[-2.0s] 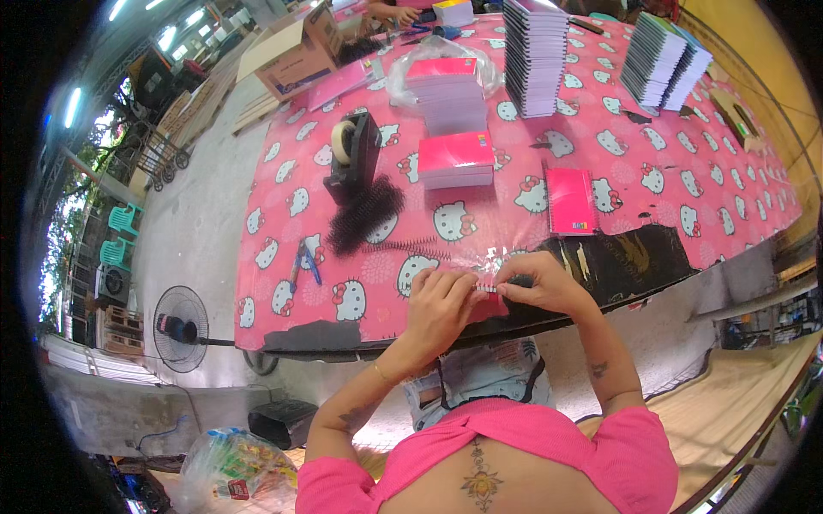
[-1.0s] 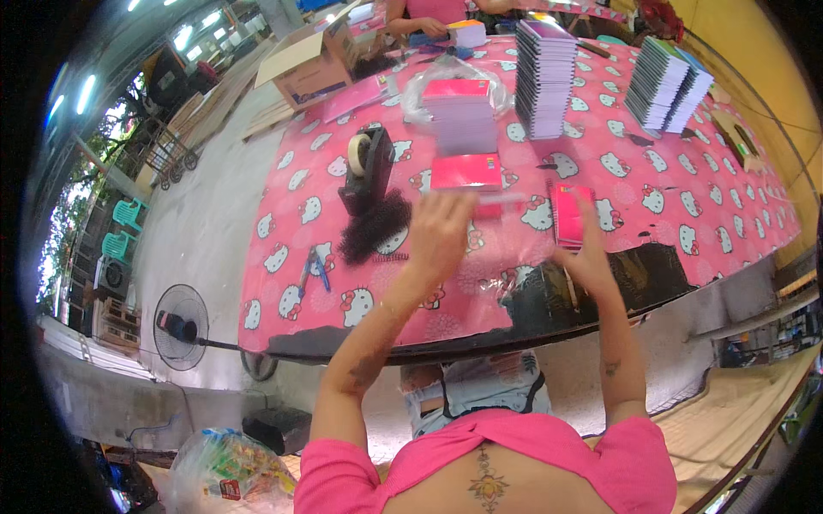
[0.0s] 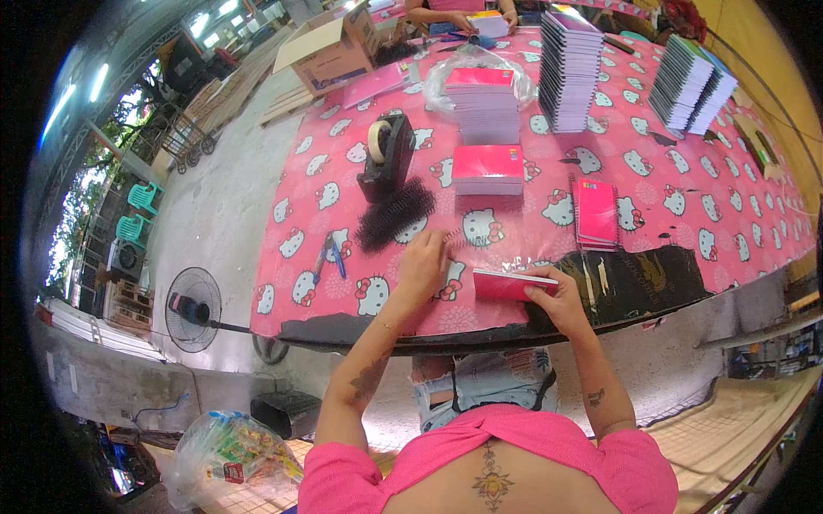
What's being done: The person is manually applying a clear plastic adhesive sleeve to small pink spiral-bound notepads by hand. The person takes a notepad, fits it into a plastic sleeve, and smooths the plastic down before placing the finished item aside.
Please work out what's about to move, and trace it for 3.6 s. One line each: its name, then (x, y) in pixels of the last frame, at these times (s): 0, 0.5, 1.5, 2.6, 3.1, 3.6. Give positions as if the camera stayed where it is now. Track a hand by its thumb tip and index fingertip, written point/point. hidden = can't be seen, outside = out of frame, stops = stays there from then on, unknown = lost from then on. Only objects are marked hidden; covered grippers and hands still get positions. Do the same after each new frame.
small pink notepad: (513, 285) (505, 287) (501, 297) (498, 287) (496, 291) (504, 295)
black spiral binding coil: (444, 249) (439, 283) (441, 288) (442, 267) (447, 268) (445, 275)
left hand: (451, 247)/(445, 237) (458, 288)/(460, 275) (467, 293)/(466, 278) (496, 339)/(480, 291) (495, 301)/(473, 252) (511, 322)/(496, 272)
right hand: (527, 290)/(524, 277) (519, 296)/(513, 283) (516, 305)/(506, 291) (513, 293)/(506, 274) (499, 302)/(488, 277) (501, 303)/(491, 288)

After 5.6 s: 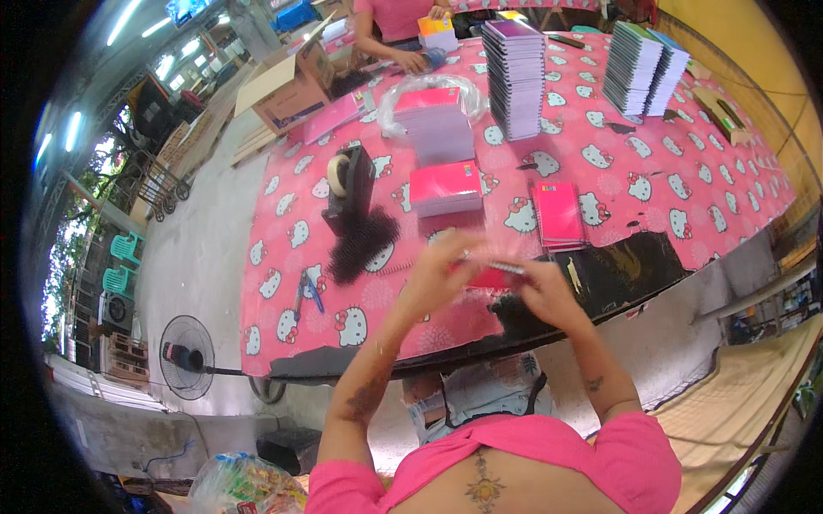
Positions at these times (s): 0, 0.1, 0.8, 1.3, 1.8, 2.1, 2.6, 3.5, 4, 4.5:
small pink notepad: (494, 272) (555, 205) (560, 210) stops
small pink notepad: (445, 181) (447, 179) (478, 301) (482, 300) (481, 299) (483, 301) (485, 301) (471, 317) (477, 316) (458, 319)
black spiral binding coil: (409, 267) (409, 267) (409, 267) (420, 270) (417, 283) (420, 288) (431, 293) (416, 307) (439, 309) (444, 315)
left hand: (478, 262)/(478, 242) (445, 209)/(444, 191) (457, 296)/(440, 271) (432, 281)/(431, 271) (434, 292)/(434, 284) (443, 294)/(441, 283) (453, 299)/(452, 283) (468, 315)/(431, 273) (478, 341)/(451, 300) (485, 355)/(459, 314)
right hand: (514, 287)/(500, 258) (539, 244)/(538, 211) (487, 304)/(487, 283) (494, 304)/(488, 289) (494, 304)/(488, 291) (496, 304)/(489, 289) (496, 307)/(487, 291) (481, 315)/(477, 300) (482, 318)/(474, 302) (476, 318)/(464, 305)

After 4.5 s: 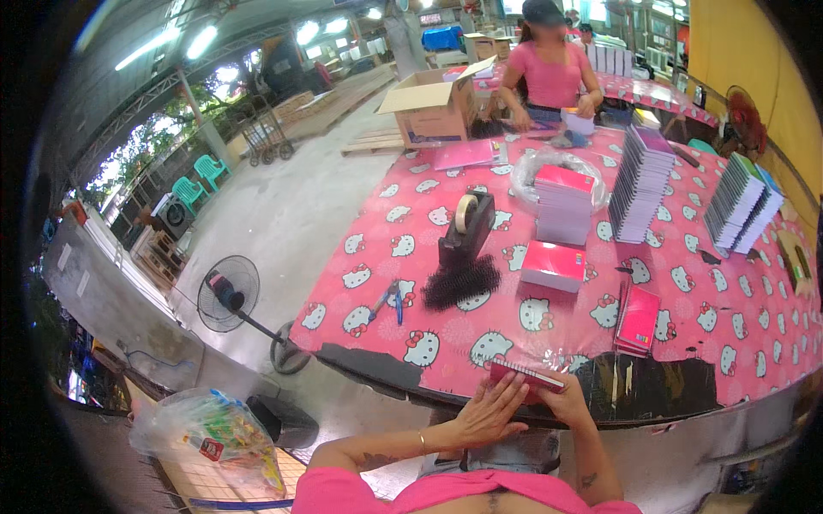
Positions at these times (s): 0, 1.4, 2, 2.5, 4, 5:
small pink notepad: (525, 379) (539, 382) (545, 383) (643, 319) stops
small pink notepad: (554, 261) (554, 261) (554, 261) (556, 259) (541, 367) (541, 373)
black spiral binding coil: (522, 370) (540, 376) (546, 372) hidden hidden hidden
left hand: (530, 419)/(527, 375) (541, 381)/(539, 369) (538, 381)/(538, 368) (558, 275)/(561, 262) (507, 349)/(511, 337) (516, 365)/(518, 345)
right hand: (537, 384)/(532, 370) (533, 391)/(531, 371) (557, 370)/(562, 363) (648, 325)/(670, 298) (553, 376)/(551, 360) (553, 380)/(550, 365)

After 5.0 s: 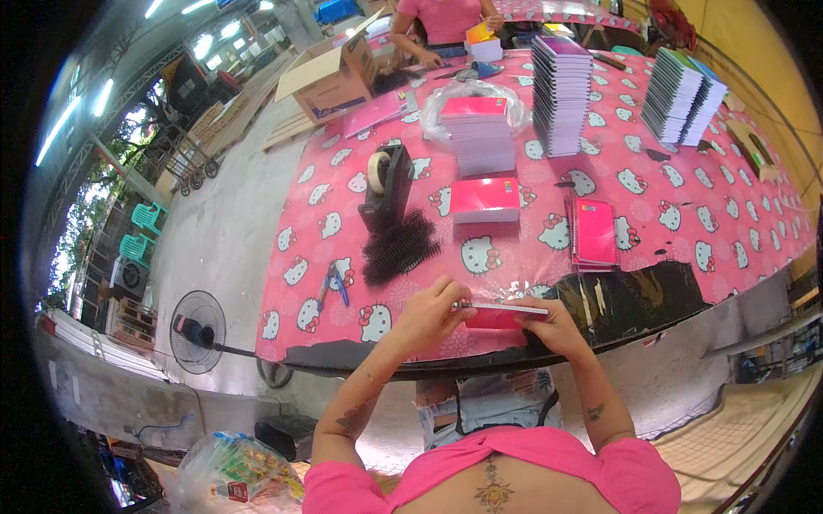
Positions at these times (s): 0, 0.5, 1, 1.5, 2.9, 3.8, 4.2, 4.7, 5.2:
small pink notepad: (502, 315) (505, 312) (488, 323) (479, 331) (503, 331) (590, 227) (597, 229) stops
small pink notepad: (485, 195) (485, 195) (485, 195) (485, 195) (485, 195) (488, 194) (502, 258) (483, 201) (506, 298)
black spiral binding coil: (450, 305) (448, 291) (438, 306) (465, 322) (506, 321) hidden hidden hidden hidden
left hand: (470, 315)/(467, 294) (492, 318)/(466, 271) (484, 320)/(452, 273) (498, 367)/(481, 322) (499, 326)/(496, 316) (481, 217)/(487, 203) (488, 257)/(497, 242) (477, 232)/(480, 216) (494, 298)/(483, 268)
right hand: (516, 321)/(508, 305) (513, 314)/(508, 296) (499, 323)/(491, 305) (493, 333)/(482, 318) (519, 328)/(514, 320) (582, 261)/(584, 227) (532, 278)/(554, 231) (523, 284)/(532, 251) (515, 300)/(528, 267)

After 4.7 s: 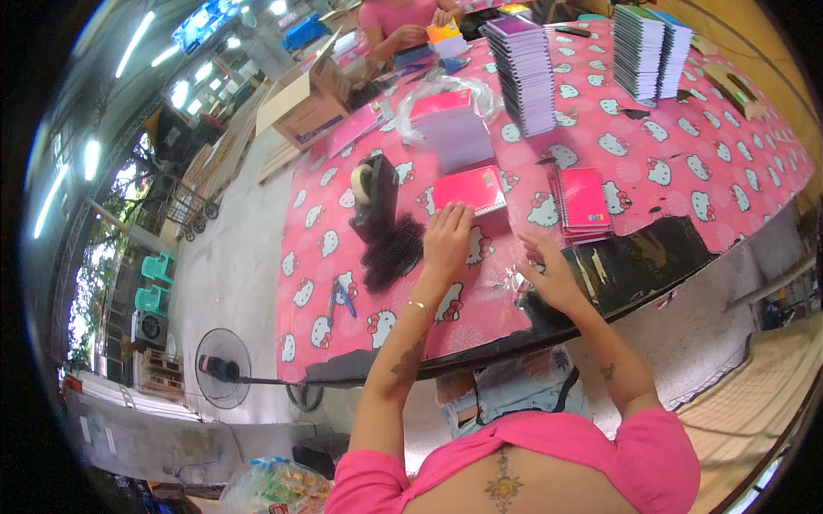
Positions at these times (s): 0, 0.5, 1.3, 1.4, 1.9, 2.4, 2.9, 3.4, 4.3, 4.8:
small pink notepad: (467, 193) (504, 283) (500, 292) (502, 290) (501, 290) (501, 290) (499, 306) (497, 312) (499, 303) (497, 302)
black spiral binding coil: hidden hidden hidden (429, 251) (438, 285) (437, 284) (444, 298) (443, 298) (457, 289) (467, 291)
left hand: (468, 224)/(468, 208) (494, 285)/(478, 257) (429, 262)/(424, 247) (431, 259)/(426, 244) (452, 294)/(449, 283) (448, 287)/(447, 280) (468, 306)/(464, 292) (474, 310)/(462, 285) (502, 322)/(471, 277) (506, 315)/(484, 279)
right hand: (520, 267)/(525, 233) (515, 283)/(523, 249) (512, 300)/(506, 285) (513, 299)/(507, 285) (513, 296)/(505, 280) (512, 296)/(505, 282) (514, 308)/(503, 295) (507, 310)/(499, 295) stops

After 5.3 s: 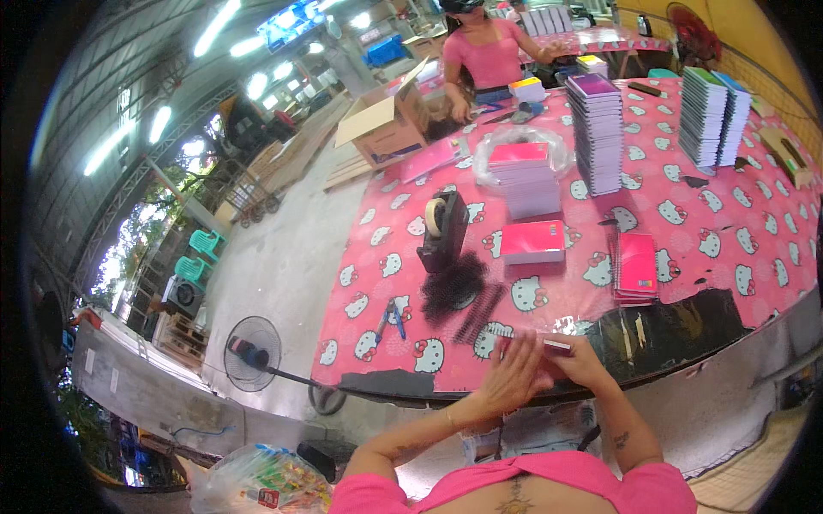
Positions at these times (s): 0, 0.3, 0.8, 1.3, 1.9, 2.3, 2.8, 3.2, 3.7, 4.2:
small pink notepad: (539, 352) (532, 350) (528, 351) (554, 358) (556, 353) (598, 316) (633, 259) stops
small pink notepad: (532, 238) (532, 238) (532, 238) (532, 238) (532, 238) (532, 238) (534, 237) (565, 333) (552, 338) (551, 342)
black spiral binding coil: (525, 339) (526, 339) (527, 338) (553, 347) (556, 344) (619, 307) hidden hidden hidden hidden
black spiral binding coil: hidden hidden hidden hidden hidden hidden hidden hidden (492, 301) (485, 327)
left hand: (550, 375)/(534, 330) (558, 373)/(541, 329) (559, 388)/(551, 341) (555, 350)/(556, 336) (555, 358)/(550, 341) (559, 286)/(558, 268) (525, 257)/(530, 245) (551, 328)/(552, 315) (489, 308)/(485, 296) (491, 333)/(486, 313)
right hand: (547, 356)/(541, 336) (546, 362)/(537, 343) (546, 362)/(536, 343) (557, 357)/(552, 340) (571, 340)/(576, 336) (616, 310)/(632, 275) (607, 278)/(624, 239) (578, 334)/(590, 306) (564, 342)/(562, 327) (563, 346)/(560, 330)

